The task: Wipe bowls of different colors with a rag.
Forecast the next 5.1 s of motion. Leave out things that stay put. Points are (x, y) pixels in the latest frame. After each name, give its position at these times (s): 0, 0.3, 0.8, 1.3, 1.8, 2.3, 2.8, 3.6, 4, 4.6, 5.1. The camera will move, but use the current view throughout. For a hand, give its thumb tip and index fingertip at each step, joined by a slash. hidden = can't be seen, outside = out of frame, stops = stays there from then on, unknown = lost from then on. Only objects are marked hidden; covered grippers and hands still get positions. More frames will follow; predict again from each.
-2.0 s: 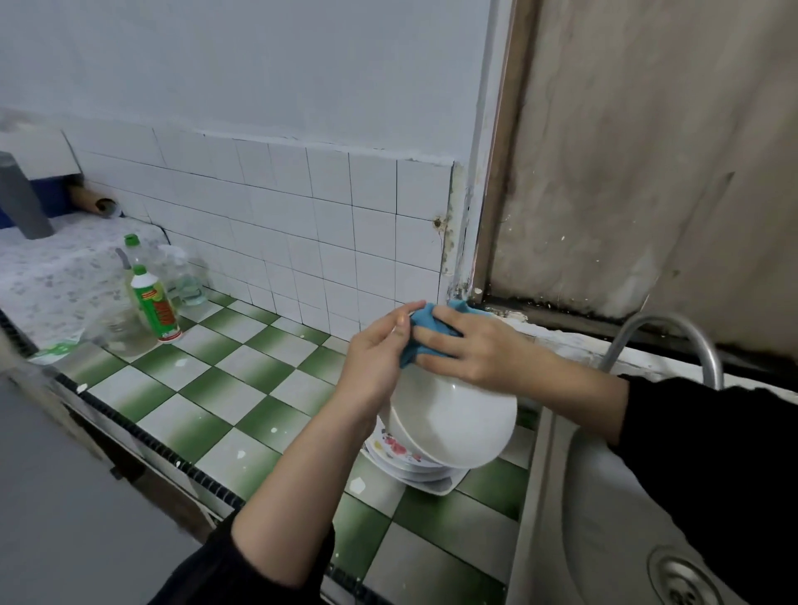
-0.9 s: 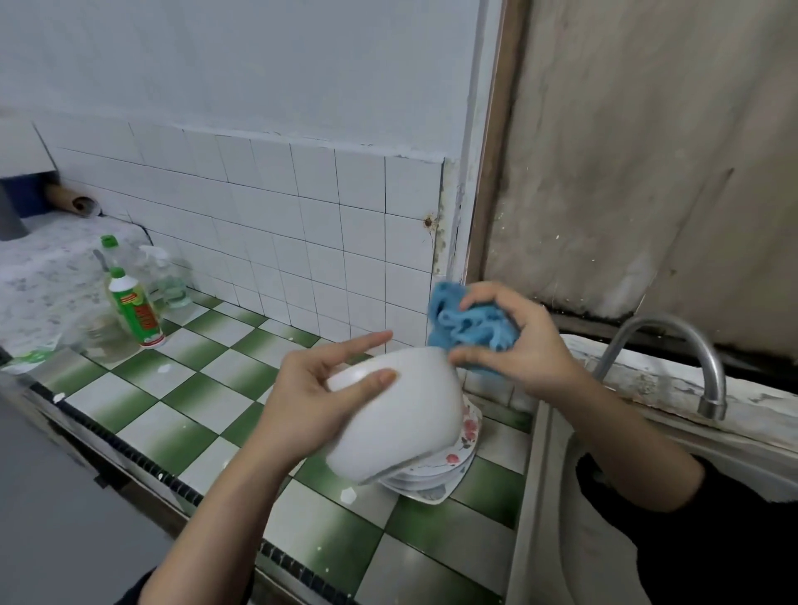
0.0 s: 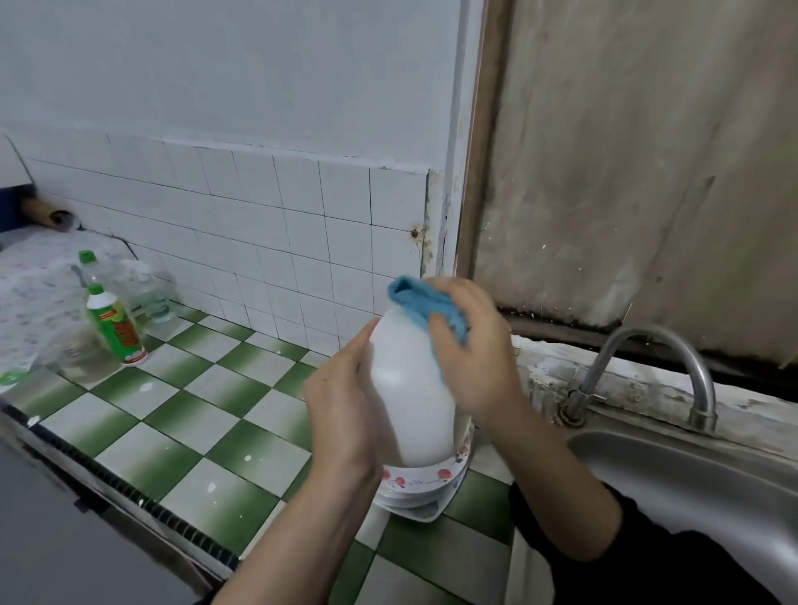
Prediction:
large white bowl: (414, 387) (394, 340) (386, 353) (392, 356) (393, 410) (367, 359) (396, 428) (417, 360) (421, 435) (326, 389) (417, 417)
blue rag: (428, 304) (406, 381) (445, 353) (463, 381) (453, 316) (397, 408) (439, 323) (530, 309) (495, 291) (454, 441) (494, 510)
left hand: (367, 338)/(392, 325) (350, 325)/(357, 306) (319, 319)/(332, 296) (329, 334)/(338, 321) (339, 323)/(360, 316) (294, 329)/(299, 317) (335, 337)/(348, 333) (331, 317)/(345, 309) (352, 325)/(379, 326) (236, 347)/(249, 334) (345, 337)/(354, 309)
right hand: (433, 313)/(417, 284) (392, 399)/(383, 368) (445, 356)/(448, 304) (456, 378)/(489, 329) (447, 322)/(436, 298) (371, 433)/(376, 398) (437, 329)/(421, 300) (512, 325)/(522, 294) (498, 296)/(497, 267) (427, 435)/(431, 383) (450, 513)/(526, 368)

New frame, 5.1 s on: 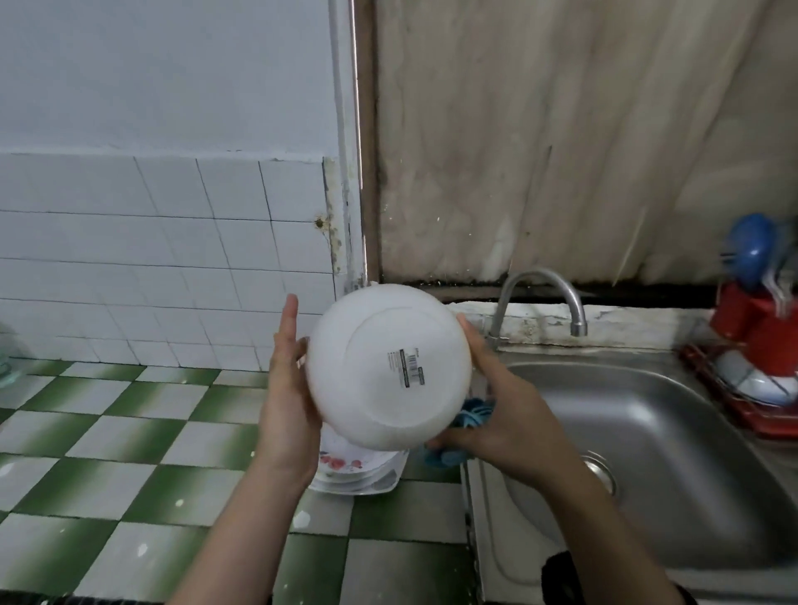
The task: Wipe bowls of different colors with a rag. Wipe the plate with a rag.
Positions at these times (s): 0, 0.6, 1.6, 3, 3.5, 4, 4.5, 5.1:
large white bowl: (389, 367) (710, 420) outside outside outside outside hidden hidden
blue rag: (461, 430) outside outside outside outside outside outside outside
left hand: (292, 322)/(293, 294) (742, 531)/(667, 317) outside outside outside outside outside outside
right hand: (425, 450)/(461, 308) (747, 532)/outside outside outside outside outside outside outside

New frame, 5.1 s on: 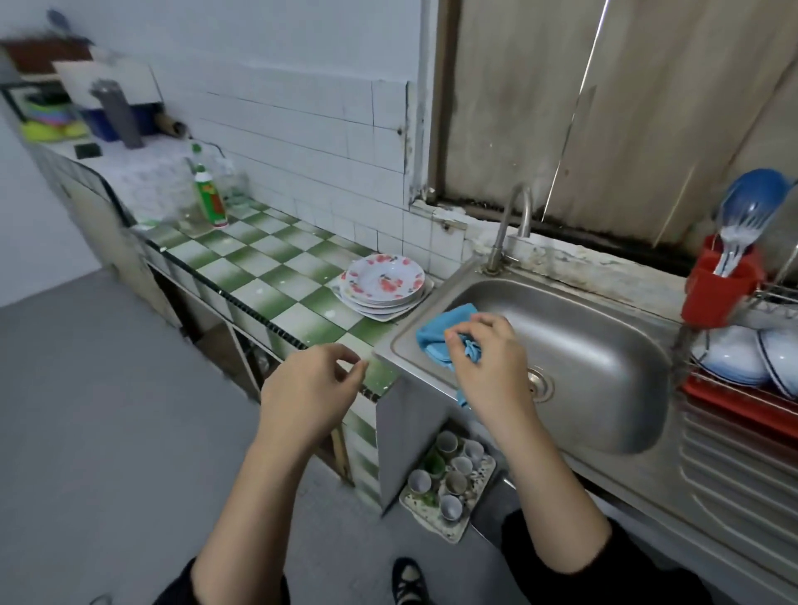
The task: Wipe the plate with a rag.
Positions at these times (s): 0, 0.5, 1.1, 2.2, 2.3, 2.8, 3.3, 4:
blue rag: (449, 339) (421, 278) (416, 282) (399, 297) (398, 298) (390, 262) (434, 221) (356, 135)
white plate with red roses: (383, 278) (383, 278) (383, 278) (385, 278) (384, 278) (383, 268) (390, 225) (373, 200)
left hand: (365, 353)/(362, 359) (364, 281)/(362, 288) (374, 280)/(376, 276) (377, 293)/(381, 289) (377, 294)/(385, 287) (375, 260)/(387, 244) (362, 198)/(359, 175) (326, 144)/(336, 128)
right hand: (452, 335)/(450, 337) (422, 276)/(424, 279) (402, 269)/(405, 262) (381, 291)/(388, 279) (378, 290)/(387, 281) (381, 253)/(383, 244) (439, 207)/(441, 207) (350, 147)/(351, 127)

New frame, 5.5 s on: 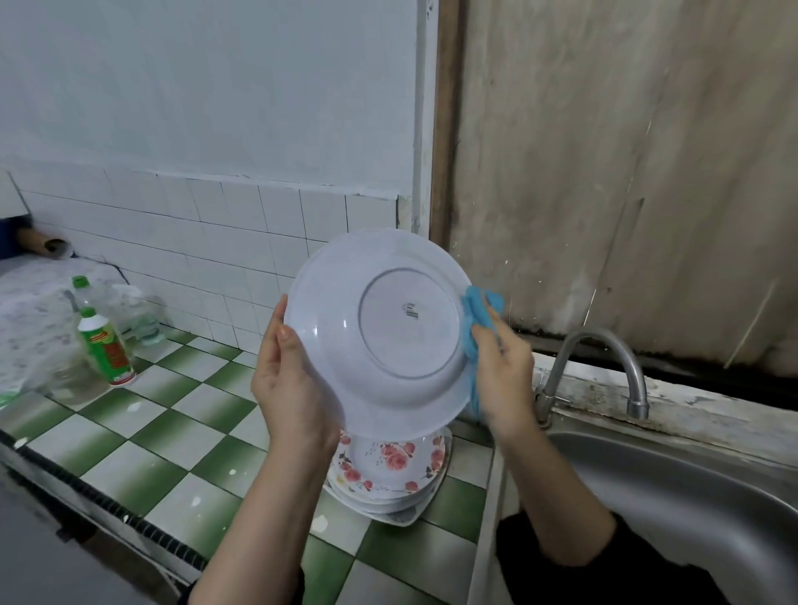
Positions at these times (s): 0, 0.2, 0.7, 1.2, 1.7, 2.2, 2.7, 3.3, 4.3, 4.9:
blue rag: (479, 327) (470, 279) (422, 389) (452, 262) (372, 330) (465, 316) (485, 340) (318, 419) (336, 381) (360, 361)
white plate with red roses: (382, 334) (404, 341) (368, 305) (382, 335) (377, 343) (359, 328) (359, 370) (350, 407) (299, 391) (306, 393)
left hand: (286, 326)/(290, 299) (329, 302)/(335, 277) (247, 316)/(256, 287) (286, 297)/(304, 277) (281, 310)/(301, 284) (227, 298)/(243, 269) (280, 380)/(303, 353) (270, 342)/(276, 298) (215, 342)/(226, 295) (232, 346)/(240, 300)
right hand: (472, 322)/(477, 287) (469, 275)/(453, 241) (392, 419)/(379, 377) (442, 268)/(439, 234) (328, 357)/(308, 314) (461, 303)/(468, 270) (470, 304)/(451, 307) (295, 461)/(274, 391) (323, 407)/(316, 352) (351, 387)/(343, 344)

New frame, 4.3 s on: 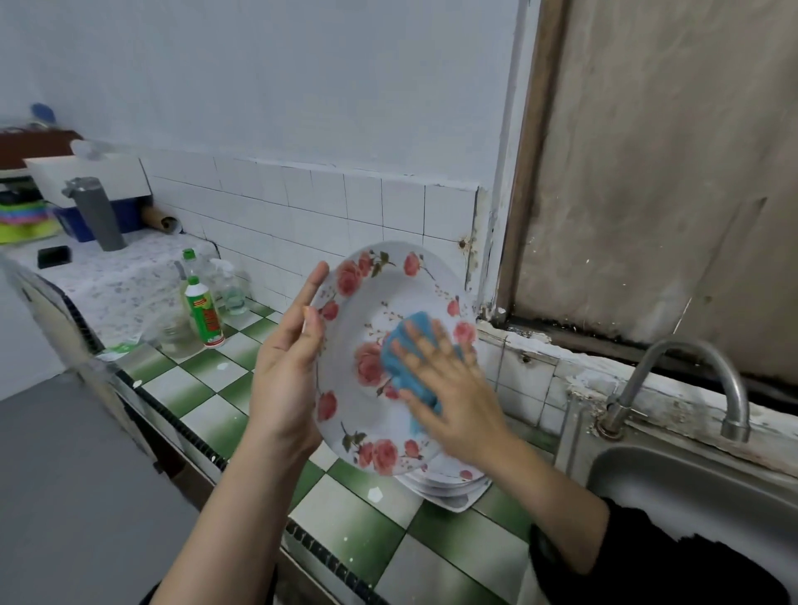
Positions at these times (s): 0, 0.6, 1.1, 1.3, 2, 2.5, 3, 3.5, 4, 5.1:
blue rag: (415, 357) (436, 342) (373, 395) (447, 339) (461, 326) (394, 407) (369, 405) (369, 326) (436, 306) (444, 352)
white plate with red roses: (389, 358) (397, 359) (410, 373) (402, 375) (388, 376) (365, 385) (341, 373) (387, 404) (370, 379) (378, 345)
left hand: (323, 305)/(334, 265) (338, 310)/(346, 271) (328, 324)/(339, 290) (328, 321)/(340, 289) (329, 318)/(343, 286) (295, 333)/(316, 300) (262, 319)/(281, 283) (336, 347)/(361, 318) (320, 328)/(344, 306) (307, 300)/(323, 269)
right hand: (402, 379)/(398, 328) (426, 365)/(422, 324) (368, 414)/(355, 359) (438, 353)/(442, 308) (447, 333)/(465, 292) (381, 430)/(374, 379) (356, 425)/(341, 378) (343, 341)/(358, 287) (410, 317)/(438, 273) (425, 370)/(431, 333)

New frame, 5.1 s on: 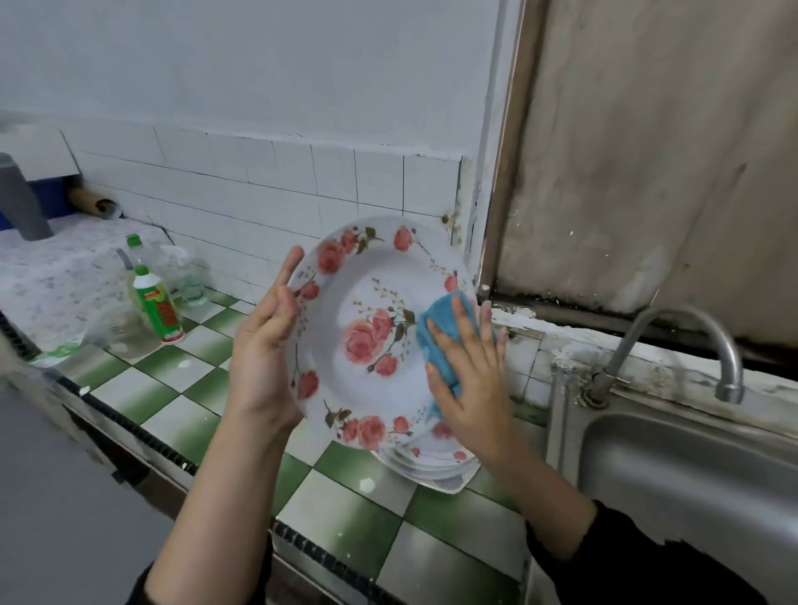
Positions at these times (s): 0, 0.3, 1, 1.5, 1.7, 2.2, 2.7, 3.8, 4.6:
blue rag: (445, 334) (523, 354) (624, 471) outside outside hidden hidden outside outside
white plate with red roses: (380, 333) (369, 338) (492, 407) outside outside hidden hidden outside outside
left hand: (293, 286)/(311, 248) (276, 296)/(284, 267) (410, 362)/(420, 345) (683, 511)/(656, 471) outside/(795, 516) outside outside outside outside
right hand: (428, 356)/(429, 314) (514, 344)/(541, 298) (575, 449)/(613, 391) outside outside unknown

